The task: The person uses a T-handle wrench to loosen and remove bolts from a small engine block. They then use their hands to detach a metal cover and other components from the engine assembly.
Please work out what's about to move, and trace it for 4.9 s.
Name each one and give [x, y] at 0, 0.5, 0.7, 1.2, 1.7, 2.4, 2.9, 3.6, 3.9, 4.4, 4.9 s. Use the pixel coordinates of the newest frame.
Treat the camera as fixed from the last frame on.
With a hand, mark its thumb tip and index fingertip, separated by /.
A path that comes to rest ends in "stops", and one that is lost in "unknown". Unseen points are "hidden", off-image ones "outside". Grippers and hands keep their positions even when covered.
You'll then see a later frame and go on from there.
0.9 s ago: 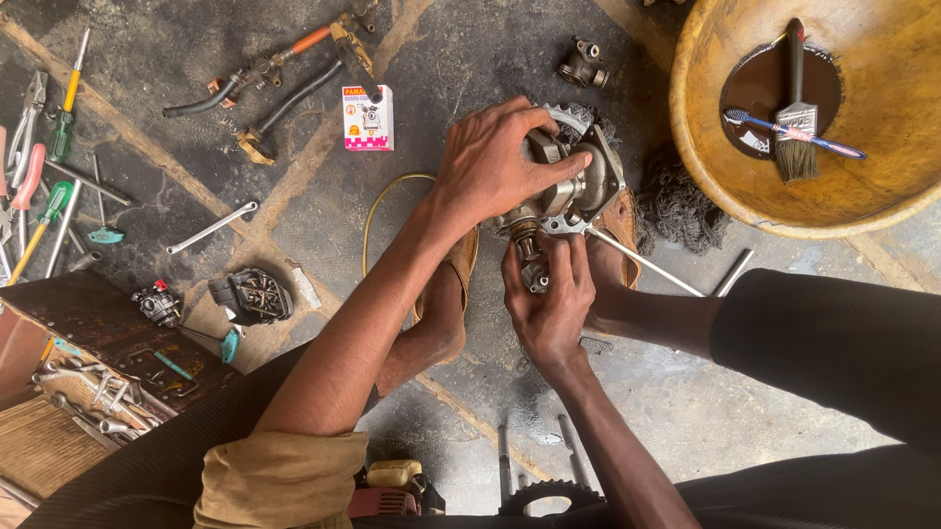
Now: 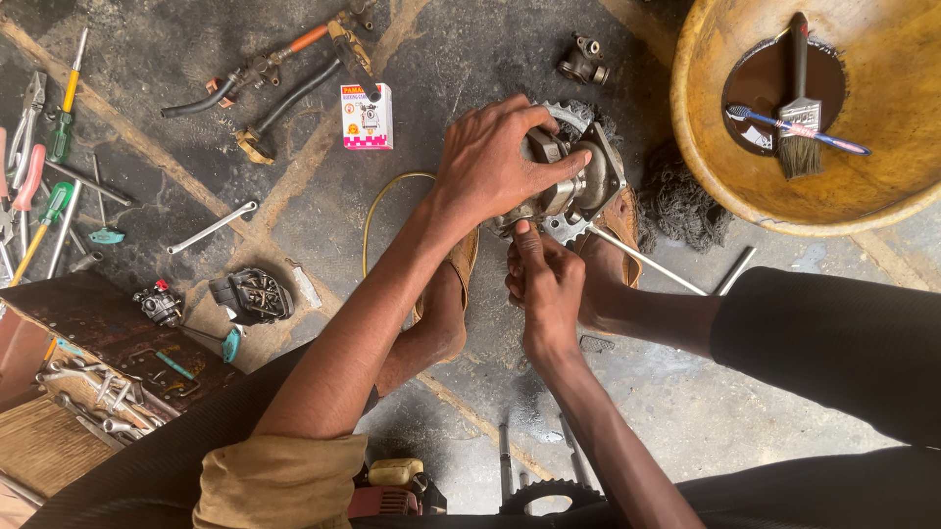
right hand: [523, 226]/[512, 260] [517, 234]/[524, 249] [540, 225]/[504, 252] [518, 234]/[517, 254] [528, 228]/[510, 251] [522, 234]/[521, 258] [521, 239]/[529, 236] [519, 238]/[518, 265] [524, 236]/[525, 256] [524, 234]/[524, 265] [512, 274]/[513, 287]

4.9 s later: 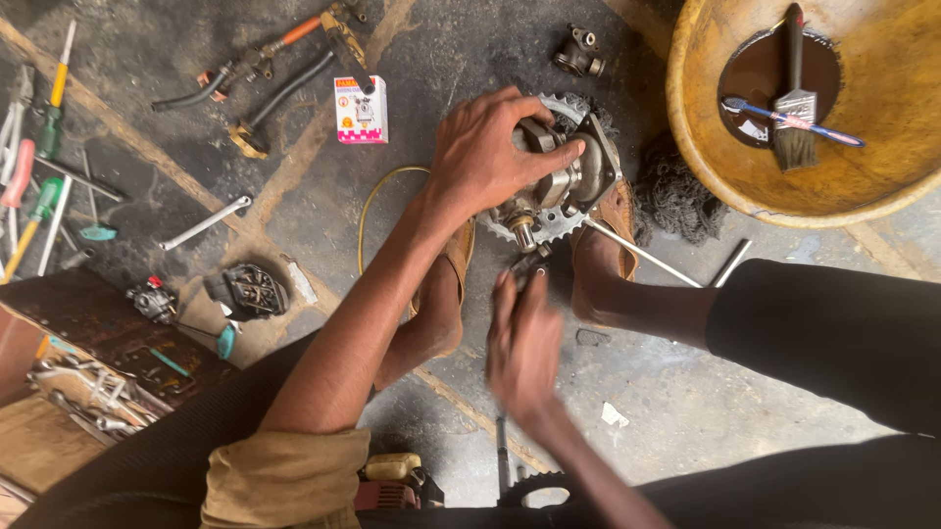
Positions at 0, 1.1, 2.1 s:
dark metal ring nut: hidden [651, 389] [614, 432]
small dark metal rocker arm assembly: [531, 264] [533, 274] [520, 362]
left hand: [578, 157]/[541, 129] [551, 298]/[520, 249] [515, 362]/[535, 326]
right hand: [508, 271]/[509, 284] [637, 394]/[630, 382] [585, 453]/[601, 408]

